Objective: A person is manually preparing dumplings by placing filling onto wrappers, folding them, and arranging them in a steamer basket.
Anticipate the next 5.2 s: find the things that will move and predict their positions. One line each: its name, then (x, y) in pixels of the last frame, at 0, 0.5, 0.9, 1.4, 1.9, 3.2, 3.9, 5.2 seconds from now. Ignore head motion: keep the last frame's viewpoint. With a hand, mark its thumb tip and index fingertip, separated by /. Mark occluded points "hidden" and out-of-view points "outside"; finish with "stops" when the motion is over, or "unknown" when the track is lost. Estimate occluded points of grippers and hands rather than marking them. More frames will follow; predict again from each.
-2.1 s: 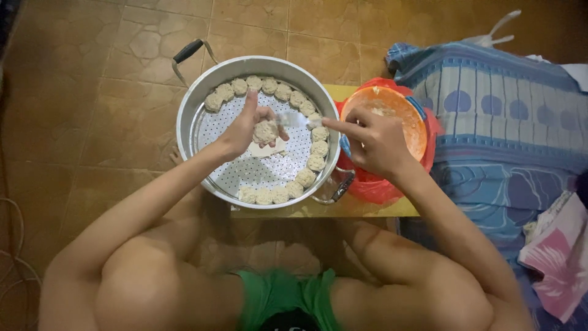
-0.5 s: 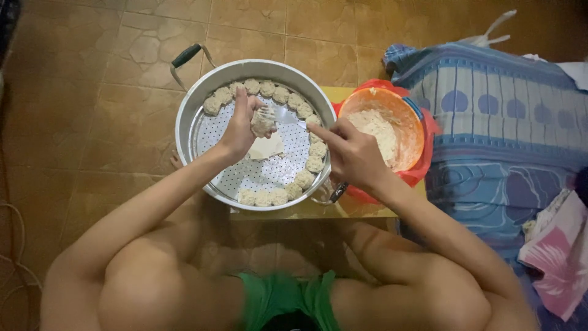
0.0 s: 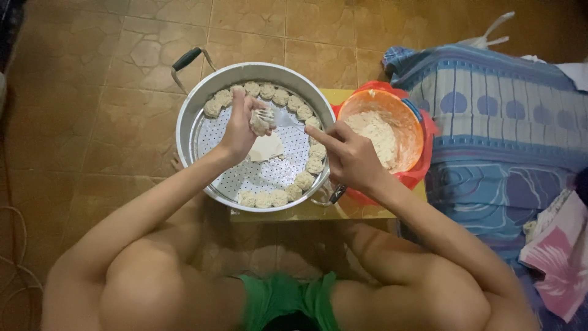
metal fork: (292, 123) (298, 122) (296, 115) (282, 127) (282, 126) (323, 100) (389, 119) (393, 124)
dumpling with pale filling: (261, 120) (258, 107) (253, 111) (255, 114) (255, 110) (246, 110) (258, 121) (261, 125)
left hand: (233, 89)/(266, 109) (225, 83)/(264, 89) (234, 84)/(263, 94) (226, 87)/(261, 99) (216, 85)/(259, 95) (231, 84)/(253, 88) (259, 99)/(266, 102) (262, 104)/(269, 106)
right hand: (329, 145)/(305, 127) (329, 142)/(312, 127) (331, 136)/(309, 118) (319, 146)/(292, 130) (320, 146)/(292, 130) (349, 119)/(337, 105) (409, 121)/(410, 123) (414, 124)/(409, 126)

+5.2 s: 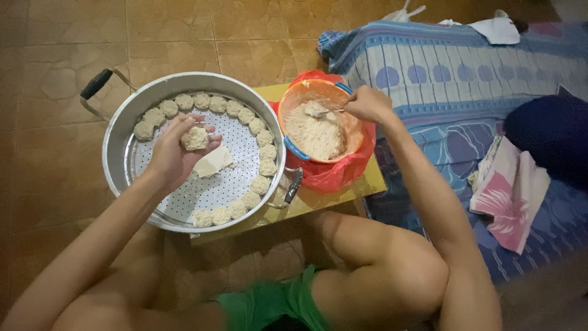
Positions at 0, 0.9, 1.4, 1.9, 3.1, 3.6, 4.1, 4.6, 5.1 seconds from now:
metal fork: (333, 111) (325, 103) (236, 120) (240, 132) (233, 124) (234, 137) (227, 128) (227, 137) (218, 129)
left hand: (189, 117)/(200, 117) (174, 110)/(206, 109) (183, 111)/(212, 109) (204, 125)/(204, 101) (187, 121)/(192, 91) (172, 106)/(206, 109) (171, 107)/(207, 114) (167, 109)/(203, 118) (170, 107)/(209, 117)
right hand: (351, 108)/(348, 111) (341, 104)/(342, 100) (275, 124)/(257, 120) (269, 138)/(253, 131) (276, 133)/(250, 123) (275, 140)/(249, 137) (275, 133)/(242, 126) (270, 137)/(237, 133) (266, 134)/(231, 128)

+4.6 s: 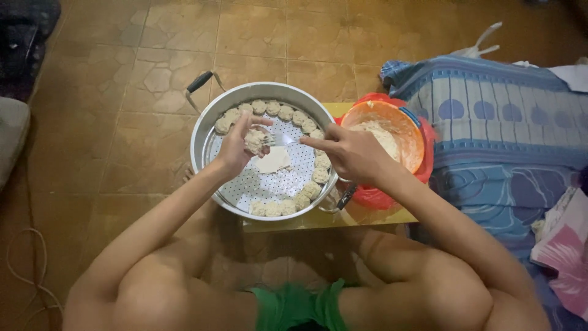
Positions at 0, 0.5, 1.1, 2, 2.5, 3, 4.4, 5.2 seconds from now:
metal fork: (292, 140) (286, 131) (291, 145) (300, 154) (297, 160) (299, 152) (292, 138) (279, 126)
dumpling with pale filling: (255, 141) (261, 140) (260, 158) (264, 164) (266, 166) (265, 162) (257, 129) (249, 126)
left hand: (244, 110)/(271, 122) (247, 108)/(276, 122) (249, 111)/(281, 152) (259, 113)/(281, 167) (257, 115)/(280, 169) (255, 112)/(281, 166) (223, 101)/(268, 115) (222, 104)/(257, 111)
right hand: (329, 146)/(301, 138) (328, 142)/(298, 132) (333, 153)/(302, 146) (331, 172)/(309, 154) (332, 168)/(306, 160) (331, 174)/(310, 154) (328, 149)/(302, 139) (314, 137)/(287, 128)

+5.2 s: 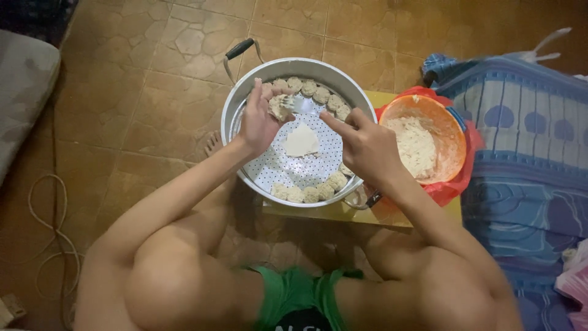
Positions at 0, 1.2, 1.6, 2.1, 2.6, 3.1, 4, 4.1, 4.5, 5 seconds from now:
metal fork: (313, 111) (313, 117) (313, 120) (330, 108) (437, 112) (415, 121) (422, 126) (422, 127) (421, 116) (360, 106)
dumpling with pale filling: (279, 107) (286, 109) (285, 104) (279, 108) (285, 119) (285, 123) (284, 125) (284, 126) (285, 127) (290, 123)
left hand: (255, 79)/(290, 91) (259, 80)/(303, 90) (256, 75)/(295, 84) (274, 81)/(288, 94) (287, 97)/(293, 102) (290, 105)/(291, 107) (293, 105)/(290, 104) (292, 106)/(289, 105) (291, 108)/(289, 107) (271, 86)/(300, 93)
right hand: (349, 129)/(321, 115) (350, 137)/(322, 120) (350, 138)/(322, 122) (365, 131)/(343, 111) (449, 108)/(467, 103) (434, 113)/(441, 109) (433, 124)/(441, 129) (433, 125)/(441, 131) (435, 121)/(435, 120) (386, 122)/(376, 111)

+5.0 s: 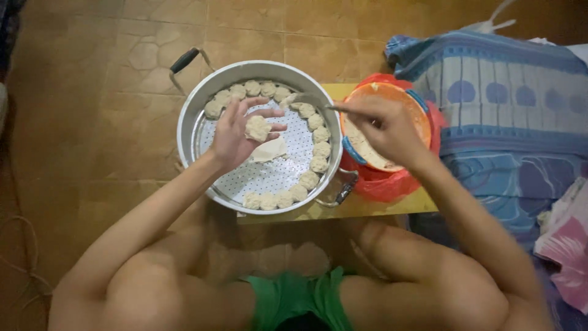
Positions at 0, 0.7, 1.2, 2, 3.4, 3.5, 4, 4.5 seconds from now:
metal fork: (322, 105) (294, 133) (310, 110) (294, 124) (297, 131) (297, 135) (295, 131) (287, 134)
dumpling with pale filling: (257, 129) (263, 128) (251, 115) (255, 124) (257, 139) (258, 140) (260, 134) (258, 131)
left hand: (231, 95)/(264, 98) (263, 110)/(271, 91) (246, 104)/(250, 78) (239, 92)/(267, 109) (237, 93)/(279, 135) (237, 93)/(279, 137) (240, 94)/(282, 125) (236, 93)/(281, 120)
right hand: (349, 117)/(338, 107) (322, 147)/(303, 135) (339, 138)/(323, 118) (330, 144)/(303, 129) (335, 142)/(306, 133) (333, 144)/(307, 136) (332, 144)/(304, 135) (325, 149)/(297, 135)

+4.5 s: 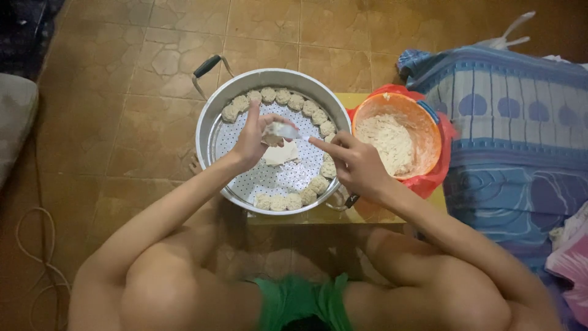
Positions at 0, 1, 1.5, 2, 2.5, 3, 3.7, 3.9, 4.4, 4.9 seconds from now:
metal fork: (300, 137) (306, 124) (299, 127) (298, 127) (300, 129) (304, 124) (306, 123) (307, 117) (297, 129) (301, 123)
dumpling with pale filling: (272, 134) (262, 115) (263, 116) (264, 119) (266, 118) (264, 111) (265, 110) (260, 107) stops
left hand: (252, 98)/(294, 124) (246, 87)/(267, 103) (246, 88)/(272, 105) (247, 90)/(273, 105) (260, 95)/(274, 105) (253, 91)/(270, 99) (254, 87)/(277, 92) (245, 83)/(265, 94) (242, 82)/(261, 93) (243, 84)/(267, 96)
right hand: (337, 152)/(310, 138) (345, 141)/(319, 127) (335, 143)/(306, 131) (336, 143)/(307, 129) (339, 142)/(310, 131) (343, 142)/(314, 127) (343, 140)/(316, 127) (344, 139)/(317, 121) (335, 144)/(306, 130) (339, 141)/(310, 128)

